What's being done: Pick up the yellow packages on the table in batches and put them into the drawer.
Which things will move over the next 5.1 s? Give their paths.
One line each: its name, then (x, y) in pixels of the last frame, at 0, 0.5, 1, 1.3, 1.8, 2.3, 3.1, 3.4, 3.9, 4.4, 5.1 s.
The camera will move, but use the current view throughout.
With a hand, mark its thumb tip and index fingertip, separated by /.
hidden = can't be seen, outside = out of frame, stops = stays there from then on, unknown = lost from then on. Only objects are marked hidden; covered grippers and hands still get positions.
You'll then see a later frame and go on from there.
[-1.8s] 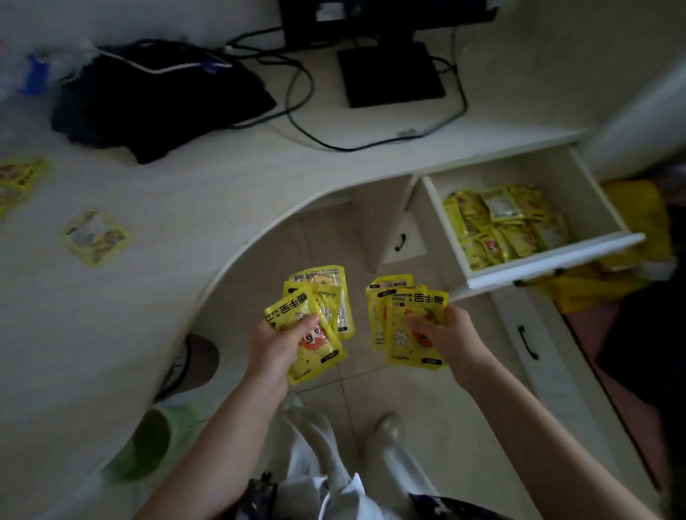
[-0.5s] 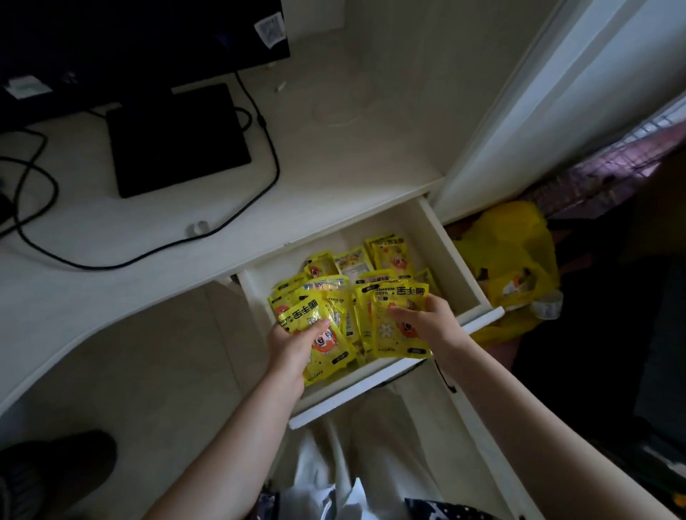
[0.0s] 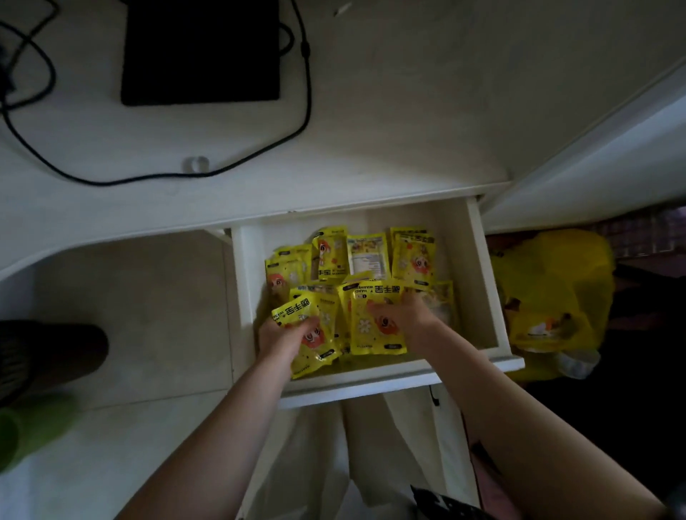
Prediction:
left hand: (320, 314)/(302, 316) (319, 319)/(302, 314) (298, 337)/(281, 318) (282, 353)/(273, 338) (166, 449)/(169, 424) outside outside outside outside outside outside
right hand: (361, 308)/(368, 303) (376, 314)/(381, 307) (405, 320)/(405, 311) (399, 320)/(389, 309) (251, 402)/(247, 383) (51, 485)/(63, 482) outside outside outside outside outside

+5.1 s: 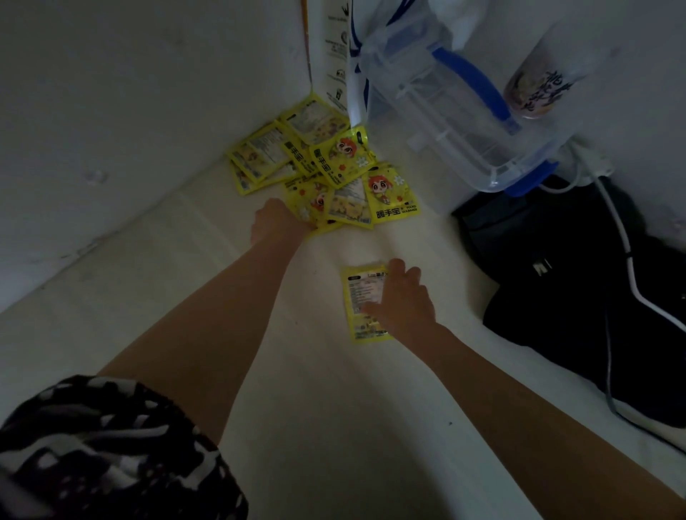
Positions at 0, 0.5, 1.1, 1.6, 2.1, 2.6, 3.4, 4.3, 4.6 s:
bunch of yellow packets, label side up: (370, 303) (375, 304) (378, 271) (377, 202) (373, 220) (380, 225) (380, 230) (361, 203) (370, 209)
bunch of yellow packets, cartoon side up: (312, 204) (313, 248) (315, 271) (270, 149) (280, 184) (270, 212) (257, 221) (269, 227) (263, 226)
left hand: (323, 223)/(288, 219) (311, 248)/(268, 226) (322, 273)/(292, 264) (268, 157)/(256, 151) (272, 183)/(263, 174) (273, 210)/(254, 208) (253, 223)/(239, 196) (260, 218)/(248, 209) (258, 223)/(246, 215)
right hand: (359, 305)/(391, 269) (368, 308)/(392, 272) (375, 267)/(387, 242) (380, 199)/(390, 180) (378, 220)/(385, 198) (382, 215)/(398, 204) (373, 221)/(396, 206) (351, 190)/(369, 199) (361, 198)/(377, 206)

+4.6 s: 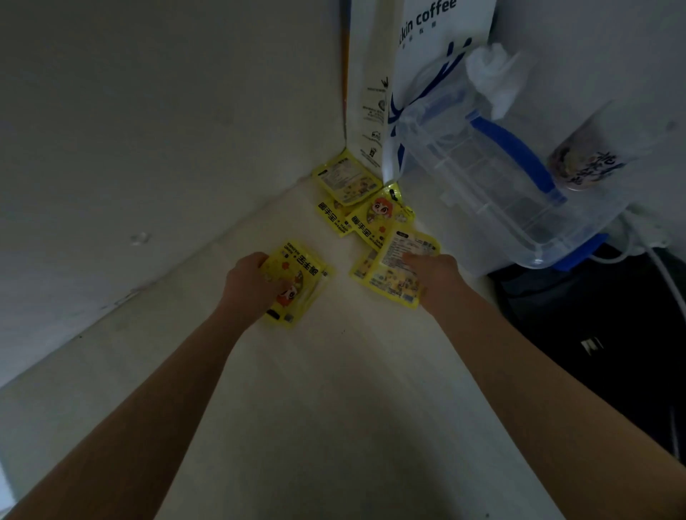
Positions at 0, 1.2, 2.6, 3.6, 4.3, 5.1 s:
bunch of yellow packets, label side up: (400, 265) (420, 294) (400, 243) (387, 226) (385, 228) (381, 220)
bunch of yellow packets, cartoon side up: (293, 282) (294, 301) (306, 198) (286, 225) (283, 236) (278, 224)
left hand: (288, 280)/(276, 271) (292, 299)/(282, 289) (309, 194)/(312, 189) (296, 223)/(296, 216) (291, 239)/(286, 229) (283, 220)/(284, 211)
right hand: (392, 256)/(408, 261) (415, 284)/(417, 277) (399, 237)/(399, 234) (382, 221)/(387, 224) (379, 224)/(384, 224) (380, 216)/(376, 212)

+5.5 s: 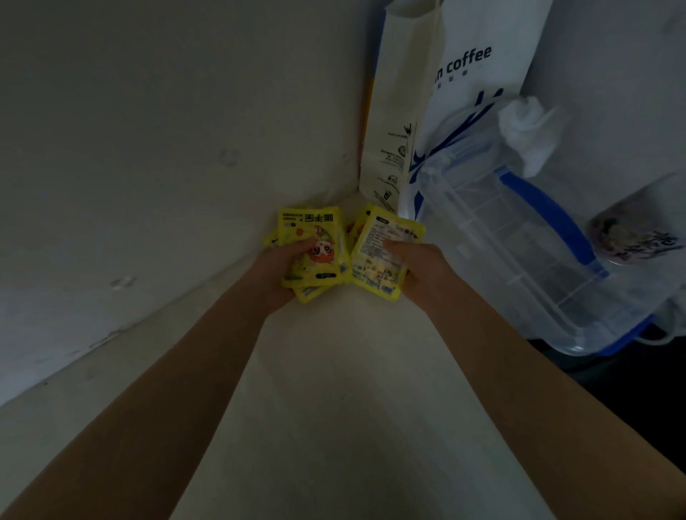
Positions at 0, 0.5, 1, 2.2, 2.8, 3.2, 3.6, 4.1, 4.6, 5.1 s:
bunch of yellow packets, label side up: (384, 253) (383, 262) (422, 379) outside hidden hidden hidden hidden outside outside
bunch of yellow packets, cartoon side up: (311, 250) (296, 270) (288, 391) outside hidden hidden hidden outside outside outside
left hand: (318, 243)/(325, 235) (299, 265)/(305, 257) (285, 382)/(292, 363) outside unknown
right hand: (379, 248)/(375, 244) (386, 258)/(381, 249) (429, 376)/(418, 359) outside unknown

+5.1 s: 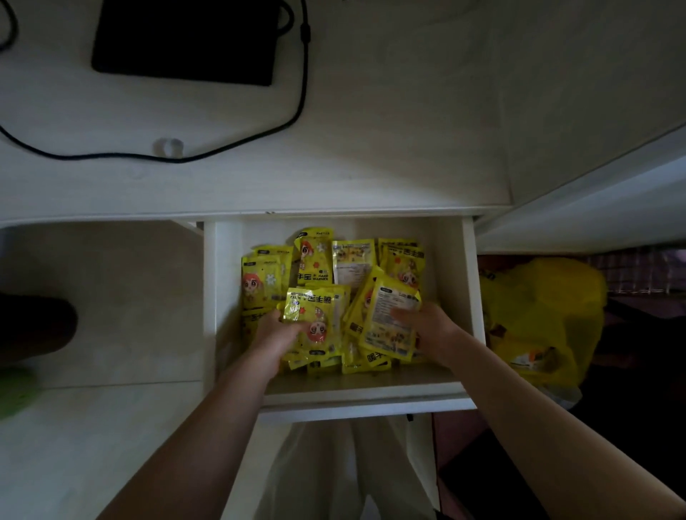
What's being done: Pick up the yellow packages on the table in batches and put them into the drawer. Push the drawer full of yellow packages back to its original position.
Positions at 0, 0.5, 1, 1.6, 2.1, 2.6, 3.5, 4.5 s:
bunch of yellow packets, label side up: (386, 316) (403, 322) (414, 333) (414, 333) (414, 333) (414, 333) (414, 333) hidden
bunch of yellow packets, cartoon side up: (314, 324) (307, 329) (299, 341) (299, 341) (299, 341) (299, 341) (299, 341) hidden
white drawer with black handle: (343, 311) (343, 311) (343, 311) (343, 311) (346, 309) (342, 300) (341, 249) (339, 234)
left hand: (315, 317)/(278, 309) (293, 329)/(294, 328) (275, 354)/(270, 334) (255, 433)/(260, 427) (256, 407)/(259, 406) (250, 389)/(249, 393) (252, 270)/(251, 273) (249, 239)/(231, 225)
right hand: (388, 316)/(388, 312) (420, 320)/(418, 314) (430, 346)/(430, 317) (478, 421)/(469, 415) (452, 397)/(452, 404) (450, 388)/(459, 381) (444, 263)/(444, 270) (427, 227)/(427, 221)

